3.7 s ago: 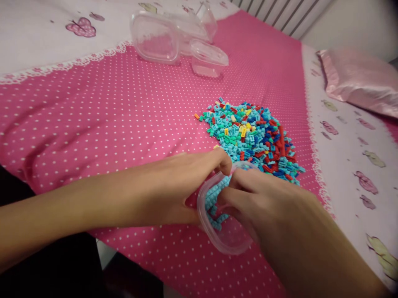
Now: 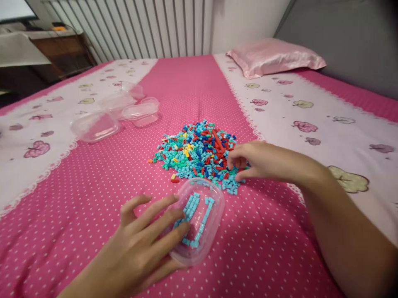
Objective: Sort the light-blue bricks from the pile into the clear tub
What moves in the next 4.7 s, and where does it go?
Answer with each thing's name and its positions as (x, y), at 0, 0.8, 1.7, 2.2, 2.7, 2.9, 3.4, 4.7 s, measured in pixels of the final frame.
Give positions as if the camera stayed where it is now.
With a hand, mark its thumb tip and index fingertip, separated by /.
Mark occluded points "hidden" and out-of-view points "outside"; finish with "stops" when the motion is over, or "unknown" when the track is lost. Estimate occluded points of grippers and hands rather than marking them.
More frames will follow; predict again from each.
clear plastic tub: (195, 221) (194, 220) (194, 228) (195, 229) (195, 230) (195, 231) (196, 231) (195, 219)
left hand: (190, 255)/(192, 230) (179, 246)/(181, 233) (183, 242)/(174, 240) (178, 227)/(178, 226) (176, 224)/(182, 223) (177, 225)/(182, 223) (181, 226)/(183, 224) (176, 234)/(185, 210)
right hand: (236, 178)/(233, 172) (224, 179)/(225, 186) (201, 217)/(202, 228) (200, 218)/(207, 231) (199, 220)/(205, 232) (199, 217)/(200, 230) (201, 219)/(201, 230) (227, 183)/(226, 178)

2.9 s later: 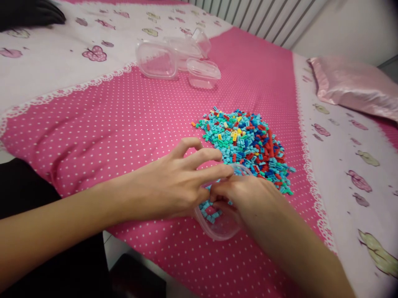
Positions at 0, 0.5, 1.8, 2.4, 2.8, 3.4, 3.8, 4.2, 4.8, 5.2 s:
clear plastic tub: (223, 203) (223, 204) (226, 193) (226, 195) (228, 196) (225, 200) (226, 200) (226, 202) stops
light-blue brick: hidden hidden hidden hidden (261, 173) (228, 195) (220, 197) (220, 200) (220, 198) (215, 200)
left hand: (208, 188)/(209, 190) (211, 192)/(208, 191) (205, 195)/(219, 180) (206, 201)/(220, 182) (206, 231)/(222, 188) (204, 233)/(218, 195) (201, 240)/(212, 208) (203, 236)/(211, 212) (205, 232)/(210, 212) (206, 225)/(210, 211)
right hand: (220, 194)/(217, 205) (220, 196)/(218, 205) (259, 181)/(261, 177) (254, 177)/(254, 178) (269, 174)/(262, 174) (230, 192)/(226, 203) (226, 195)/(224, 203) (227, 196)/(224, 205) (226, 197)/(224, 203) (223, 197)/(220, 203)

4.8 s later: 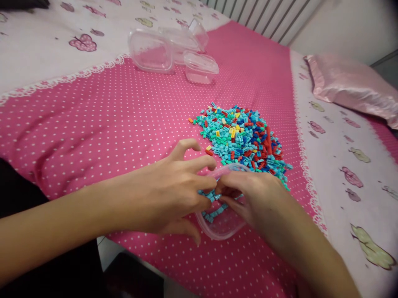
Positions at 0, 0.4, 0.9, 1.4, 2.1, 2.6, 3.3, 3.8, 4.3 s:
clear plastic tub: (224, 202) (223, 202) (228, 202) (223, 194) (228, 202) (227, 202) stops
light-blue brick: hidden hidden hidden hidden (236, 190) (231, 191) (225, 192) stops
left hand: (202, 232)/(208, 211) (204, 225)/(208, 210) (208, 231)/(214, 209) (207, 214)/(224, 201) (210, 221)/(227, 206) (205, 215)/(221, 205) (207, 207)/(216, 200) (209, 206)/(216, 199) (205, 208)/(215, 199)
right hand: (223, 195)/(222, 202) (220, 195)/(218, 201) (245, 186)/(243, 193) (273, 183)/(266, 176) (243, 179)/(241, 187) (237, 186)/(242, 190) (230, 187)/(236, 189) (232, 186)/(235, 189) (234, 186)/(234, 191)

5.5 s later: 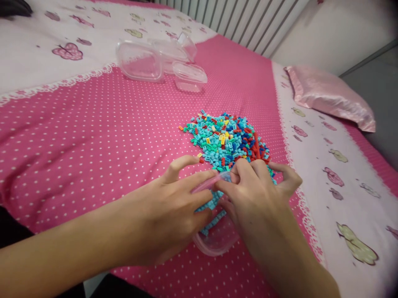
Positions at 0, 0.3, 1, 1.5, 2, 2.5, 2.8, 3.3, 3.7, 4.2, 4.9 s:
clear plastic tub: (216, 214) (218, 212) (220, 211) (220, 210) (222, 210) (223, 209) (220, 209) (214, 207) (215, 207) (219, 204) (219, 203)
left hand: (195, 221)/(205, 212) (193, 220)/(213, 210) (198, 216)/(215, 210) (207, 214)/(218, 208) (206, 214)/(217, 210) (207, 208)/(218, 208) (213, 252)/(216, 228) (204, 253)/(201, 227) (210, 248)/(207, 219) (205, 233)/(219, 210) (206, 233)/(220, 212)
right hand: (228, 181)/(222, 190) (234, 183)/(225, 188) (231, 179)/(222, 194) (230, 184)/(224, 196) (230, 183)/(224, 191) (226, 181)/(223, 191) (232, 185)/(226, 184) (227, 183)/(217, 187) (228, 184)/(217, 184) (246, 188)/(229, 186) (243, 188)/(225, 187)

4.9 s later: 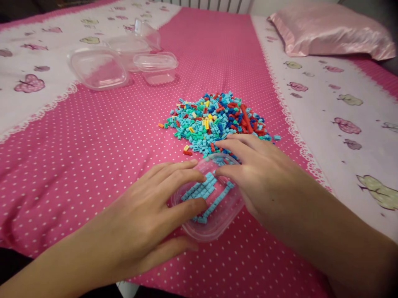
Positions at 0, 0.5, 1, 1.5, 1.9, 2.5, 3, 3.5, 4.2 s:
light-blue brick: hidden hidden hidden hidden hidden hidden hidden (219, 172) (209, 178)
left hand: (198, 231)/(210, 205) (202, 240)/(194, 191) (199, 229)/(200, 185) (205, 250)/(193, 217) (204, 253)/(197, 217) unknown
right hand: (234, 173)/(217, 175) (225, 176)/(212, 174) (227, 173)/(208, 171) (211, 178)/(204, 175) (220, 169)/(212, 178) (286, 150)/(274, 153) (262, 160)/(258, 165) (237, 168)/(227, 173) (221, 176)/(214, 184)

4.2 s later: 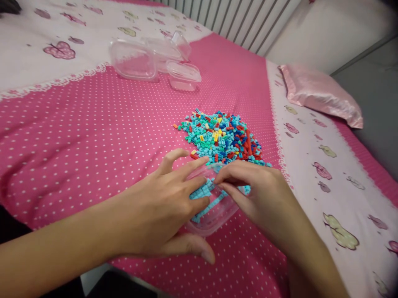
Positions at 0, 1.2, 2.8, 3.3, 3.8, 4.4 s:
left hand: (215, 260)/(210, 201) (219, 261)/(208, 198) (219, 255)/(212, 198) (220, 252)/(206, 200) (211, 254)/(206, 205) (212, 252)/(208, 203)
right hand: (223, 182)/(216, 187) (215, 185)/(213, 192) (218, 179)/(215, 187) (219, 178)/(216, 187) (221, 181)/(218, 190) (215, 177)/(215, 187)

